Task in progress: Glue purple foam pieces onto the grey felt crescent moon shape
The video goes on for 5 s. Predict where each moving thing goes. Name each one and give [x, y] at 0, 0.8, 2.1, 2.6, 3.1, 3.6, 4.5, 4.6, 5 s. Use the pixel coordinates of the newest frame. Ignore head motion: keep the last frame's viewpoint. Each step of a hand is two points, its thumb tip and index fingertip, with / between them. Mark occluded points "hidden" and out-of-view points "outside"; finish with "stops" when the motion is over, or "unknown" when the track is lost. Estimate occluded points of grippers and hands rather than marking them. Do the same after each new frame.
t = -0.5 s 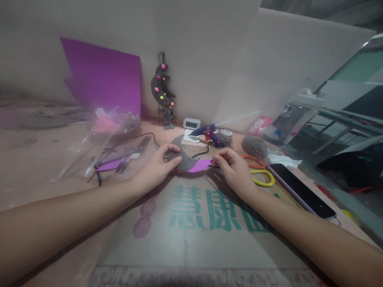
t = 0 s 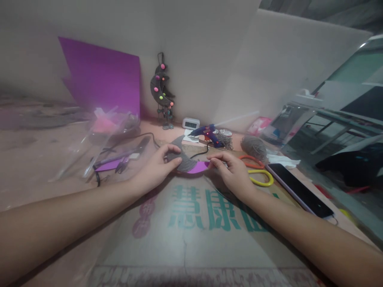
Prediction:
grey yarn strand: [209, 162] [203, 164] [198, 166] [211, 158] [205, 171] [196, 182] [195, 186] [195, 186] [191, 190]
left hand: [182, 159]/[179, 153] [182, 160]/[180, 154] [187, 163]/[185, 155] [184, 156]/[177, 139] [189, 161]/[185, 149] [192, 168]/[192, 169] [190, 162]/[183, 175] [190, 162]/[183, 175] [190, 165]/[186, 174]
right hand: [213, 159]/[209, 162] [207, 170]/[204, 171] [204, 177]/[196, 173] [212, 160]/[214, 155] [207, 172]/[209, 176] [201, 187]/[196, 187] [201, 188]/[199, 186] stops

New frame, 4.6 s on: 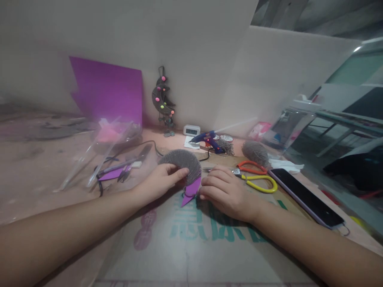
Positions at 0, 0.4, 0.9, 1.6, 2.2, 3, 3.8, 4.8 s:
purple crescent wrapped in grey yarn: [188, 163] [189, 165] [190, 170] [191, 173] [192, 172] [187, 163] [182, 159] [184, 158]
grey yarn strand: [196, 195] [193, 198] [191, 208] [191, 211] [191, 210] [198, 198] [198, 193] [199, 196]
left hand: [191, 169]/[184, 182] [191, 173]/[187, 181] [195, 184]/[192, 187] [195, 185]/[190, 190] [196, 185]/[189, 191] [188, 166]/[183, 175] [184, 160]/[180, 174] [184, 160]/[183, 172]
right hand: [204, 195]/[200, 194] [204, 194]/[201, 192] [200, 186]/[196, 191] [199, 187]/[197, 185] [202, 183]/[201, 183] [211, 182]/[210, 185] [206, 180]/[211, 183] unknown

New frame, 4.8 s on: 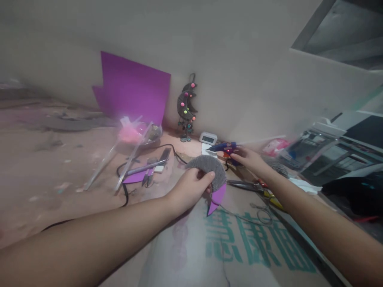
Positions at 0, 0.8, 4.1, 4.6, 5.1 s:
blue hot glue gun: hidden [264, 164] hidden hidden [261, 191]

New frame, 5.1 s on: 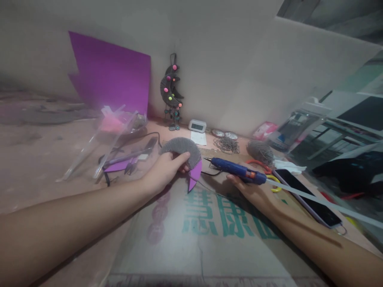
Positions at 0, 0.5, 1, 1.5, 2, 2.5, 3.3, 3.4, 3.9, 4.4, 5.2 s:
purple crescent wrapped in grey yarn: [189, 151] [190, 152] [191, 155] [192, 154] [193, 153] [192, 153] [196, 160] [197, 160] [198, 162] [195, 157] [197, 160]
blue hot glue gun: [238, 171] [236, 166] [238, 161] [231, 134] [214, 132] [218, 134] stops
grey yarn strand: [211, 191] [211, 191] [211, 191] [211, 191] [211, 191] [211, 191] [212, 173] [212, 173] [217, 171] [214, 170] [212, 172]
left hand: [191, 153]/[188, 165] [192, 153]/[189, 167] [194, 155]/[189, 168] [194, 155]/[189, 166] [194, 156]/[187, 165] [193, 155]/[187, 164] [198, 163]/[190, 176] [199, 164]/[191, 176] [200, 166]/[191, 178] [195, 160]/[190, 170] [198, 163]/[191, 175]
right hand: [225, 175]/[226, 176] [227, 170]/[232, 175] [231, 163]/[228, 170] [224, 139]/[224, 143] [211, 136]/[213, 140] [217, 171]/[214, 168] [213, 170]/[211, 175] [213, 171]/[212, 175] [218, 166]/[216, 169] [215, 168]/[214, 173] [211, 177]/[206, 167]

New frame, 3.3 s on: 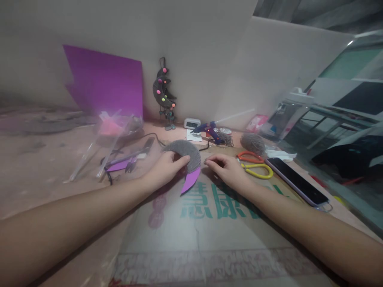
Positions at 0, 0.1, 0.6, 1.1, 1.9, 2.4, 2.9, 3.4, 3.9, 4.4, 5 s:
left hand: [191, 157]/[185, 169] [192, 158]/[186, 169] [193, 159]/[187, 171] [188, 154]/[185, 164] [192, 157]/[186, 168] [195, 159]/[189, 169] [194, 158]/[188, 168] [194, 158]/[188, 167] [195, 158]/[188, 169] [198, 170]/[188, 168] [195, 168]/[193, 166]
right hand: [207, 162]/[206, 167] [207, 163]/[206, 167] [211, 158]/[210, 161] [208, 161]/[208, 165] [205, 169]/[200, 160] [204, 165]/[203, 170] [208, 165]/[200, 165] [200, 173]/[199, 173] [201, 170]/[203, 176] [203, 166]/[204, 174] [203, 165]/[203, 177]

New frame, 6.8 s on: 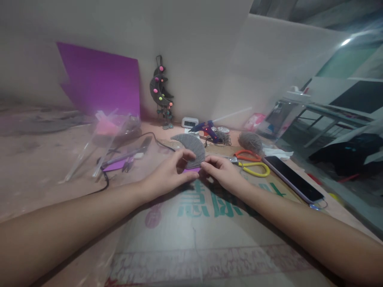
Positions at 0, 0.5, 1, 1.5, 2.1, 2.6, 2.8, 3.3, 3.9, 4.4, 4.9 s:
left hand: [197, 171]/[194, 158] [189, 155]/[190, 164] [194, 162]/[187, 169] [194, 162]/[183, 170] [193, 161]/[181, 168] [196, 170]/[186, 176] [197, 168]/[189, 176] [194, 163]/[184, 172] [193, 160]/[183, 169] [193, 160]/[183, 170] [192, 160]/[184, 163]
right hand: [200, 164]/[204, 170] [203, 160]/[205, 166] [201, 164]/[202, 168] [207, 155]/[206, 159] [208, 161]/[208, 159] [201, 164]/[201, 169] [202, 163]/[200, 170] [206, 157]/[203, 167] [199, 166]/[199, 170] [201, 164]/[202, 173] [200, 166]/[203, 172]

